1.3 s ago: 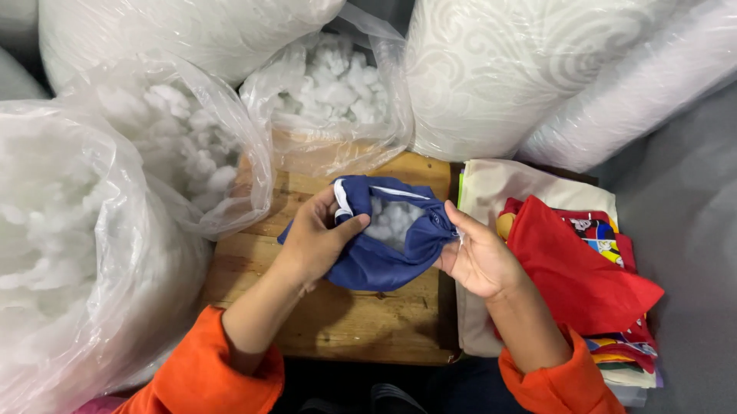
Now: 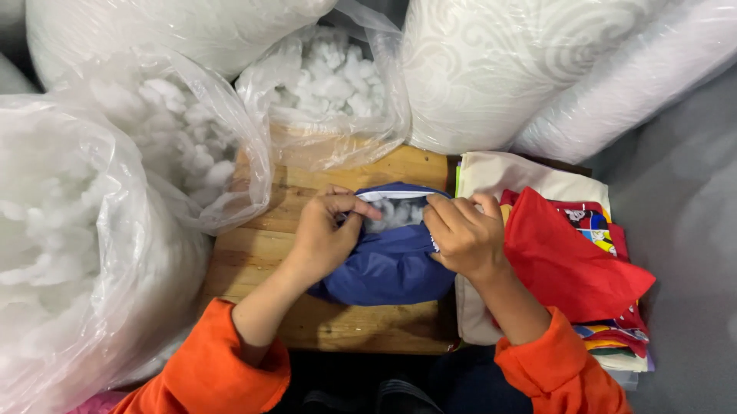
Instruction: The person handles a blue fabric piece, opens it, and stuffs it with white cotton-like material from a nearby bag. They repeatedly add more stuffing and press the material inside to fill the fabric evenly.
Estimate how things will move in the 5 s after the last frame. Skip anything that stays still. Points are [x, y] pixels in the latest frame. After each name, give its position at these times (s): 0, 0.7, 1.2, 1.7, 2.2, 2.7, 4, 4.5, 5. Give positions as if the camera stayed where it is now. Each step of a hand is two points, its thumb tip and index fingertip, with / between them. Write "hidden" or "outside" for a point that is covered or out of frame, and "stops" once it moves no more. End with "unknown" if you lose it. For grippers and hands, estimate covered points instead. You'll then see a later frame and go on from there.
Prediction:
blue fabric cushion cover: [386, 246] [383, 231] [375, 237] [384, 230] [383, 220] [386, 225] [384, 231] [385, 242] [389, 228]
left hand: [361, 214]/[379, 213] [349, 173]/[357, 161] [332, 192]/[338, 170] [412, 296]/[421, 205] [386, 276]/[374, 233] [381, 299]/[406, 225] [398, 240]/[394, 243] [382, 252]/[361, 243] [392, 278]/[387, 235]
right hand: [435, 216]/[430, 214] [447, 217]/[455, 214] [444, 195]/[436, 192] [421, 253]/[404, 230] [378, 303]/[390, 238] [406, 296]/[399, 240] [408, 251]/[410, 238] [401, 258]/[404, 254] [390, 298]/[388, 251]

